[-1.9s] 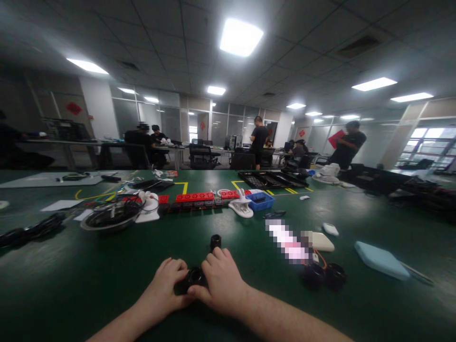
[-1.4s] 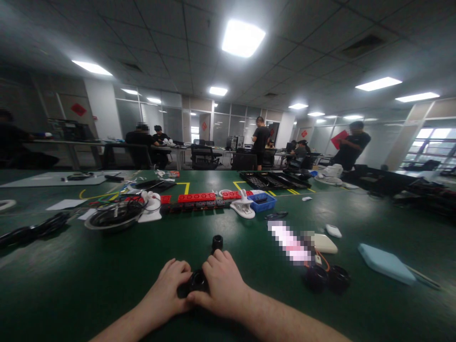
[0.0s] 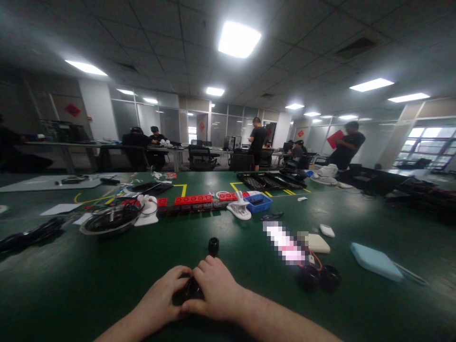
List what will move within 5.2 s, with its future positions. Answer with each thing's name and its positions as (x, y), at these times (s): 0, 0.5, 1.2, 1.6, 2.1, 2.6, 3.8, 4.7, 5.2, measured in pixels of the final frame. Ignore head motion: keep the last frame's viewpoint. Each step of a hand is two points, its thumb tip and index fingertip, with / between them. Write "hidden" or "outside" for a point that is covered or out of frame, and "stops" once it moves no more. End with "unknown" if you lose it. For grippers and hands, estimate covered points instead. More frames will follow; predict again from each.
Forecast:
black plastic cap nut: (195, 288) (197, 286) (210, 247) (224, 265) (219, 278) (216, 278) (213, 291) (205, 325) (209, 337)
black threaded connector body: (182, 294) (184, 293) (192, 293) (192, 292) (193, 293) (193, 290) (187, 286) stops
left hand: (194, 306)/(199, 289) (195, 307)/(194, 294) (194, 310)/(195, 292) (194, 310)/(196, 290) (195, 309)/(196, 291) (196, 307)/(196, 289) (191, 301)/(184, 296) (190, 298)/(186, 290) (190, 297)/(187, 288)
right hand: (180, 313)/(194, 281) (185, 318)/(195, 284) (210, 259)/(209, 241) (218, 275)/(223, 246) (214, 291)/(219, 255) (209, 292)/(218, 276) (205, 306)/(215, 288) outside/(204, 320) outside/(208, 329)

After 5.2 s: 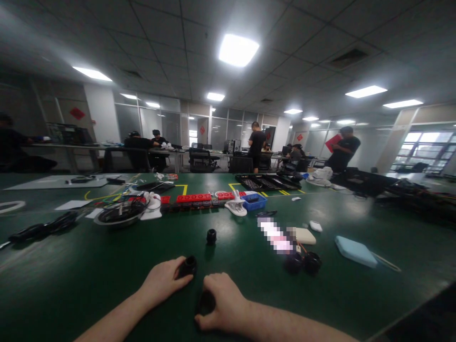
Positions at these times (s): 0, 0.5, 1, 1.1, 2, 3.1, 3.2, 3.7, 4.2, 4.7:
black plastic cap nut: (207, 303) (217, 312) (240, 332) (246, 334) (243, 316) (230, 291) (242, 297) (292, 314) (312, 298) (310, 288)
black threaded connector body: (188, 266) (189, 267) (188, 267) (188, 266) (190, 268) (222, 257) stops
left hand: (191, 274)/(188, 269) (192, 273)/(188, 267) (192, 273)/(188, 267) (192, 273)/(188, 266) (194, 277)/(191, 269) (197, 267)/(200, 254) (198, 268)/(200, 254) (201, 279)/(202, 264) (202, 282)/(203, 261) (215, 312)/(220, 285)
right hand: (198, 324)/(206, 297) (206, 336)/(215, 307) outside/(237, 323) outside/(242, 326) (236, 338)/(243, 310) (225, 306)/(224, 287) (238, 313)/(234, 294) (290, 327)/(280, 305) (313, 305)/(303, 286) (311, 293)/(303, 278)

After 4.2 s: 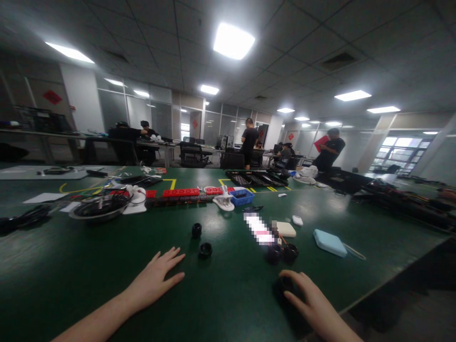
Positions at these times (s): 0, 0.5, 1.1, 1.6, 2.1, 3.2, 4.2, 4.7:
black plastic cap nut: (286, 285) (284, 276) (283, 274) (285, 276) (281, 275) stops
black threaded connector body: (205, 251) (205, 251) (205, 251) (207, 249) (205, 264) (218, 300) hidden hidden
left hand: (183, 274)/(186, 255) (193, 302)/(201, 276) (187, 281)/(196, 262) (217, 253)/(211, 243) (213, 273)/(210, 259) (217, 338)/(218, 288) (214, 328)/(224, 289) (212, 325)/(225, 288)
right hand: (287, 290)/(279, 275) (285, 280)/(280, 267) (284, 276)/(281, 262) (286, 276)/(285, 262) (246, 278)/(242, 267) (214, 318)/(221, 296) (295, 290)/(285, 278) (284, 264)/(281, 252)

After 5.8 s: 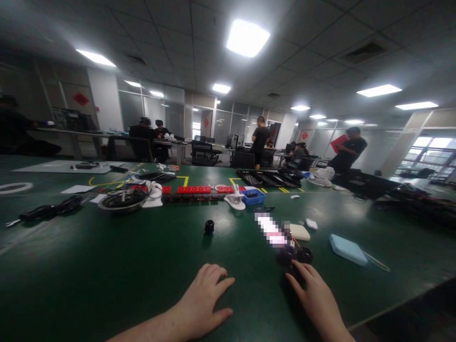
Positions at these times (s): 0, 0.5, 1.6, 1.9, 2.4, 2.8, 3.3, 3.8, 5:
black cable gland connector: (209, 227) (209, 227) (207, 226) (199, 234) (187, 255) (178, 277) (173, 297) (167, 309) hidden
left hand: (228, 315)/(237, 281) (226, 297)/(233, 272) (215, 228)/(209, 226) (208, 236)/(202, 234) (196, 261)/(192, 257) (187, 285)/(184, 277) (179, 312)/(183, 292) outside/(177, 279) unknown
right hand: (291, 272)/(290, 262) (291, 274)/(291, 261) (292, 272)/(300, 256) (308, 276)/(314, 261) (286, 279)/(286, 266) (243, 276)/(239, 267) (163, 308)/(170, 293) (162, 318)/(169, 300) unknown

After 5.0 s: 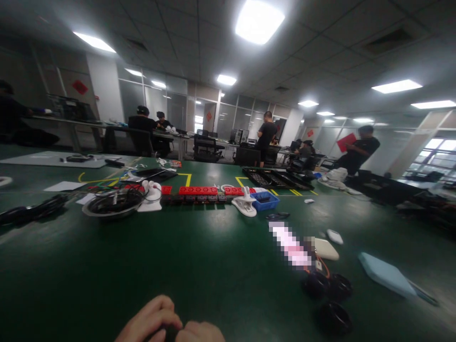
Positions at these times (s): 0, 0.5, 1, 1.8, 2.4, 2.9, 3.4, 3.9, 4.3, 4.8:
black cable gland connector: hidden hidden outside (164, 341) (168, 334) (170, 338) (171, 337) (169, 337) (169, 338) outside

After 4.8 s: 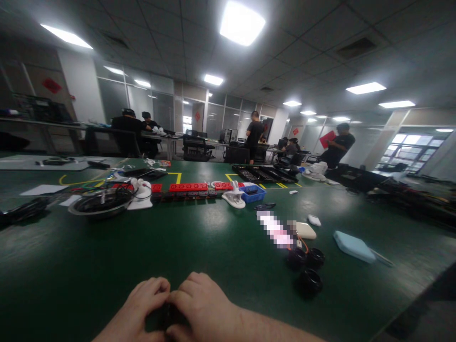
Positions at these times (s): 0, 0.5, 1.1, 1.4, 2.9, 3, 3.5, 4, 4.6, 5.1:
left hand: (166, 332)/(175, 312) (170, 334)/(176, 310) (176, 329)/(174, 317) (172, 330)/(175, 315) stops
right hand: (168, 339)/(167, 302) (168, 341)/(166, 303) (160, 341)/(169, 306) (166, 336)/(168, 307) outside/(177, 341) outside outside/(196, 335) (185, 327)/(194, 314) outside/(181, 306) outside/(174, 300)

